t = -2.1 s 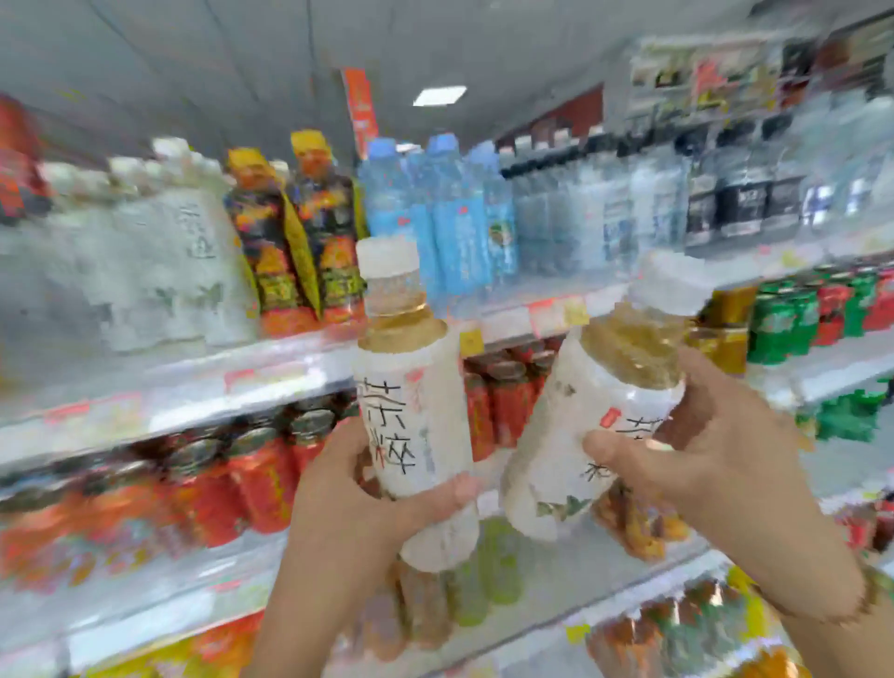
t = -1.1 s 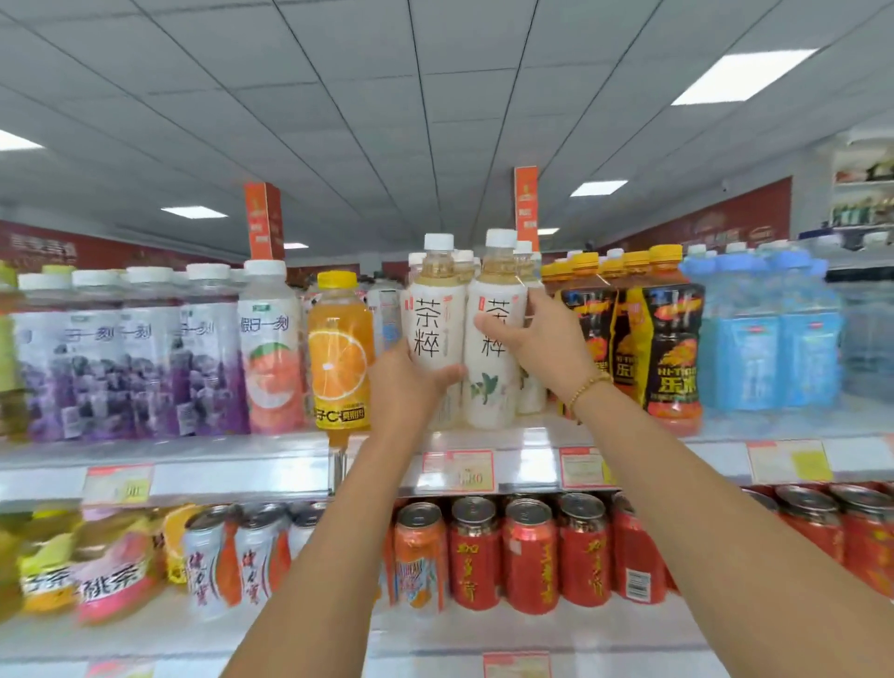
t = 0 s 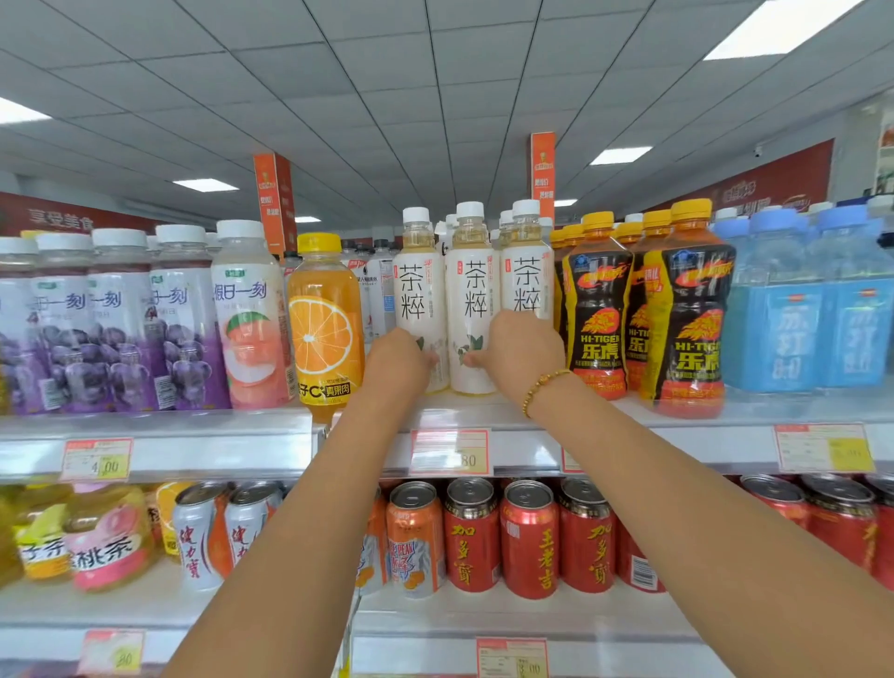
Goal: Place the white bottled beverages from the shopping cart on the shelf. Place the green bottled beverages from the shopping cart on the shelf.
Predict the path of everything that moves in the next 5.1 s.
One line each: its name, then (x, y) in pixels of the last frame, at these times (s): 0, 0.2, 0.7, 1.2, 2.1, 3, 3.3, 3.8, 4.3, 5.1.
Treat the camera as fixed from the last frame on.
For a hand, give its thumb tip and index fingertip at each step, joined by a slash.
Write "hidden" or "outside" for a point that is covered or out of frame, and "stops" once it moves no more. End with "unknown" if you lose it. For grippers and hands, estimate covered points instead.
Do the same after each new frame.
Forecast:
white-label tea bottle: (419, 298) (419, 299) (428, 317) hidden hidden hidden hidden hidden hidden hidden
left hand: (435, 350)/(412, 359) (434, 351)/(412, 359) (508, 376)/(486, 439) outside outside outside outside outside outside outside
right hand: (461, 354)/(499, 351) (464, 346)/(488, 338) (537, 357)/(573, 388) outside outside outside outside outside outside outside

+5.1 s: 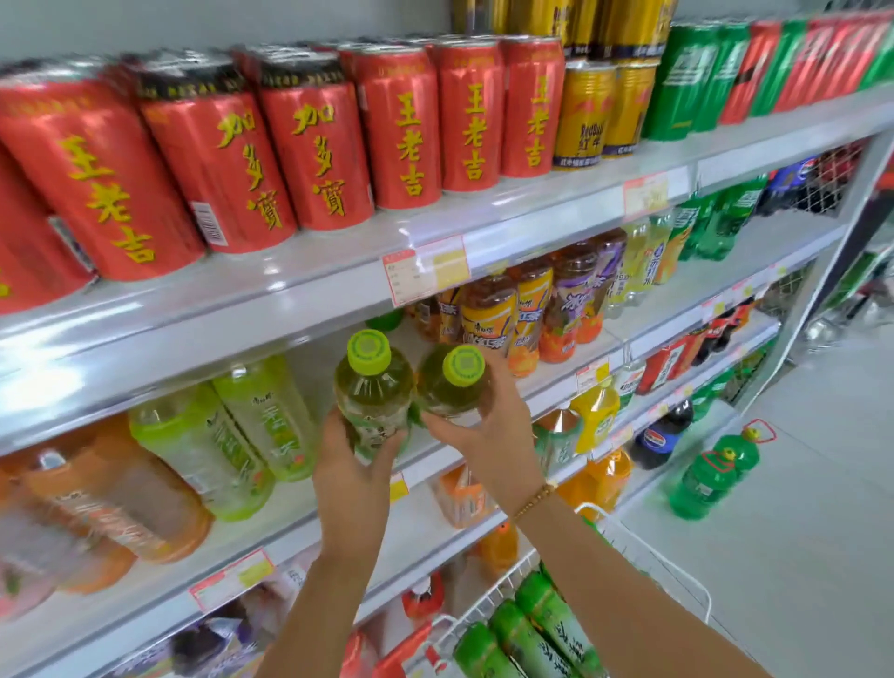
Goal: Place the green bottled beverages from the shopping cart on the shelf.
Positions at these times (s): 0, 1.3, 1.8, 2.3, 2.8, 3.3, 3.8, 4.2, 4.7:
green tea bottle with green cap: (374, 398) (327, 333) (329, 330) (313, 318) (294, 308) (287, 297) (315, 330) stops
green tea bottle with green cap: (454, 384) (376, 319) (372, 312) (358, 301) (342, 291) (334, 282) (360, 312) stops
green tea bottle with green cap: (482, 654) (482, 654) (482, 654) (482, 654) (482, 654) (482, 654) (482, 654) (482, 654) outside
left hand: (401, 433)/(362, 411) (352, 375)/(316, 378) (386, 403)/(346, 361) (369, 384)/(334, 349) (353, 363)/(318, 334) (349, 367)/(318, 333) (381, 394)/(373, 402) (521, 618)/(527, 600) outside/(524, 666)
right hand: (423, 415)/(457, 353) (381, 361)/(397, 324) (383, 370)/(391, 324) (361, 337)/(381, 330) (352, 332)/(371, 329) (343, 325)/(371, 339) (376, 365)/(387, 370) (561, 559)/(570, 559) (623, 677)/outside

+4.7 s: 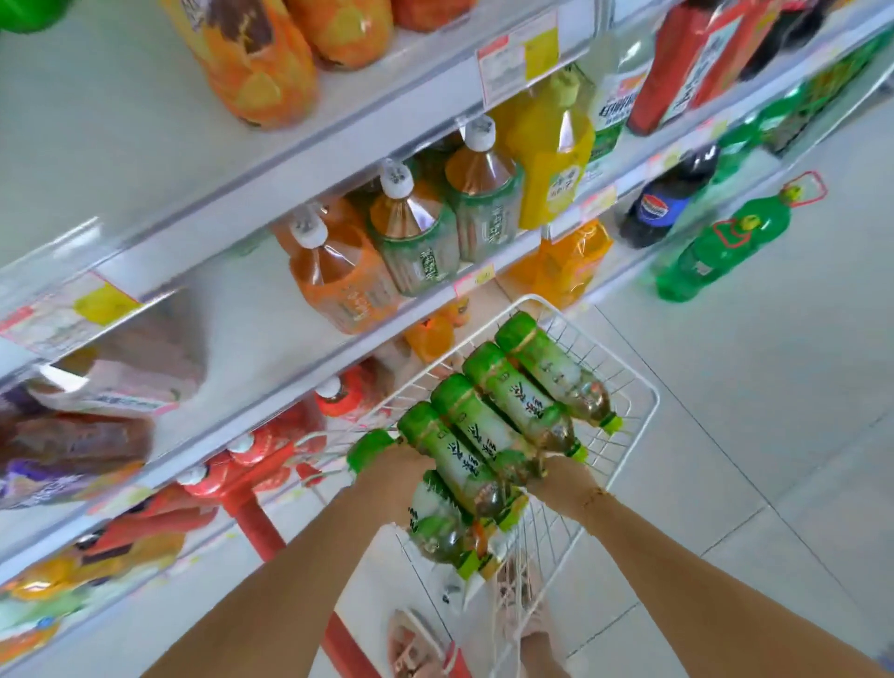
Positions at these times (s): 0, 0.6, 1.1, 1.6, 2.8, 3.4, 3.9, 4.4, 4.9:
green tea bottle with green cap: (423, 506) (440, 490) (323, 422) outside outside outside outside outside outside
green tea bottle with green cap: (486, 426) (491, 427) (480, 416) hidden (13, 8) outside outside outside outside
left hand: (405, 513)/(429, 469) (416, 496)/(436, 453) (365, 472)/(311, 428) outside outside outside outside outside (42, 177)/(59, 298)
right hand: (533, 483)/(539, 486) (533, 470)/(554, 464) (478, 423)/(483, 385) unknown

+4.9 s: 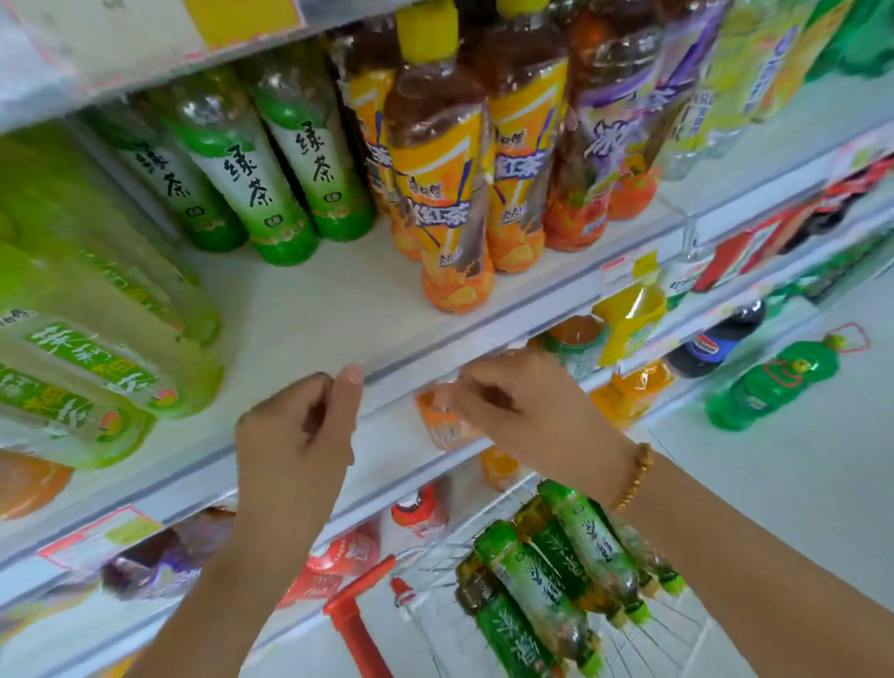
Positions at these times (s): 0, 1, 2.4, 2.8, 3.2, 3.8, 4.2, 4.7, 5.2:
green tea bottle with green cap: (538, 594) (541, 606) (207, 373) (206, 315) (206, 276) (208, 258) (194, 223) (179, 226) (167, 225)
green tea bottle with green cap: (594, 545) (586, 538) (346, 287) (323, 271) (309, 228) (303, 239) (301, 213) (302, 196) (302, 198)
left hand: (355, 364)/(338, 441) (511, 592)/(532, 560) (321, 382)/(215, 357) (301, 349)/(222, 318) (297, 319)/(249, 325) (286, 299)/(222, 300) (264, 261)/(218, 268) (303, 309)/(265, 271) (295, 309)/(243, 253)
right hand: (438, 384)/(494, 418) (628, 609)/(635, 610) (354, 327)/(393, 244) (272, 215)/(292, 160) (246, 255)/(318, 137) (271, 273)/(315, 218) (310, 277)/(347, 236) (326, 272)/(354, 239) (326, 271)/(355, 236)

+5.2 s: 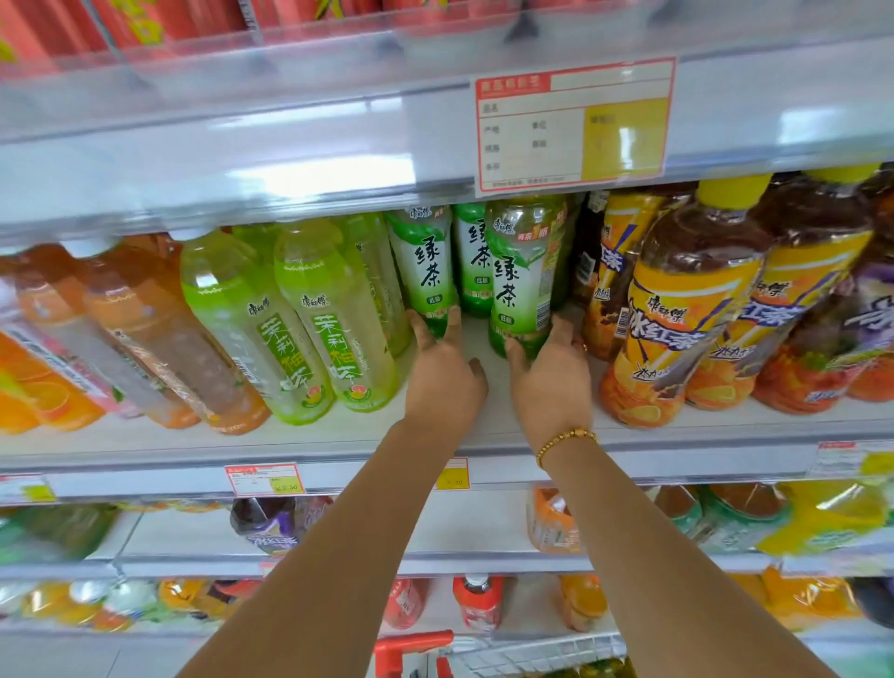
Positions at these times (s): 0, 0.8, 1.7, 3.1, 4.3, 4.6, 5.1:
green tea bottle with green cap: (524, 273) (531, 271) (557, 280) stops
green tea bottle with green cap: hidden hidden hidden outside (546, 660) (529, 640) (488, 642)
left hand: (473, 358)/(452, 298) (472, 336)/(446, 300) (540, 344)/(529, 335) outside outside/(536, 668) outside/(518, 652) outside/(487, 674)
right hand: (514, 337)/(548, 314) (538, 344)/(566, 312) (591, 498)/(589, 450) outside outside outside outside

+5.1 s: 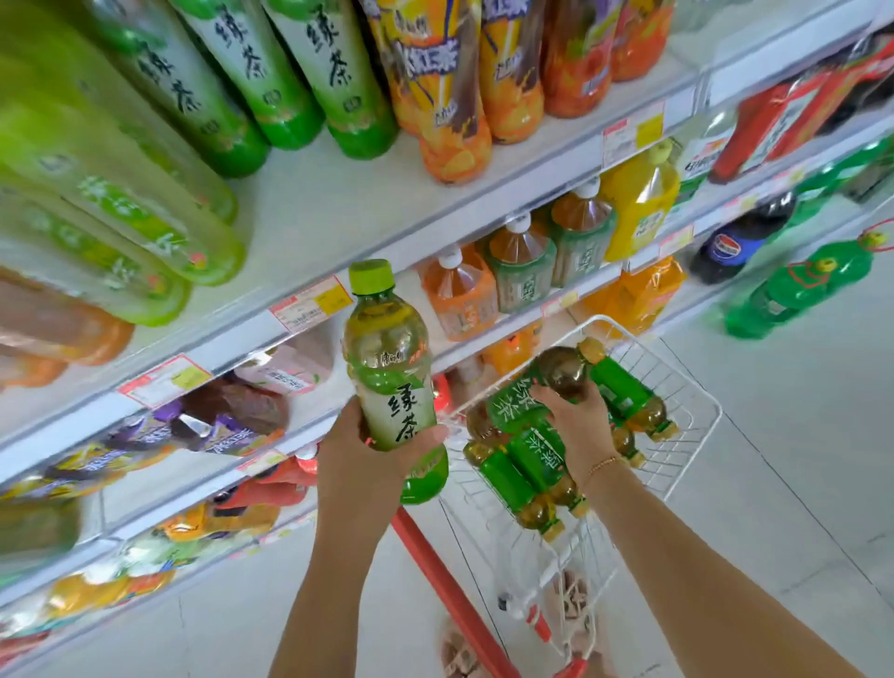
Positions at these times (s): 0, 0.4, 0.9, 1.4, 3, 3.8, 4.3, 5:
green tea bottle with green cap: (395, 384) (232, 207) (253, 95) (257, 86) hidden (258, 86) stops
dark green bottle with gold cap: (528, 394) (484, 186) (494, 128) (473, 166) (464, 368) (412, 446) (370, 476) (326, 584)
dark green bottle with gold cap: (562, 427) (562, 427) (562, 427) (562, 427) (562, 427) (561, 375) (481, 574) outside
white shopping cart with red handle: (573, 454) (573, 454) (573, 454) (573, 454) (573, 454) (573, 454) (573, 454) (471, 584)
left hand: (447, 432)/(408, 407) (332, 270)/(246, 210) (321, 129)/(271, 130) (304, 106)/(259, 135) (489, 398)/(462, 358) (442, 484)/(415, 440) (386, 517)/(382, 479) (330, 632)/(329, 576)
right hand: (529, 385)/(553, 371) (472, 209)/(532, 117) (478, 160)/(522, 75) (464, 193)/(489, 119) (583, 438)/(577, 450) (558, 379)/(601, 363) (486, 567)/(529, 557) outside

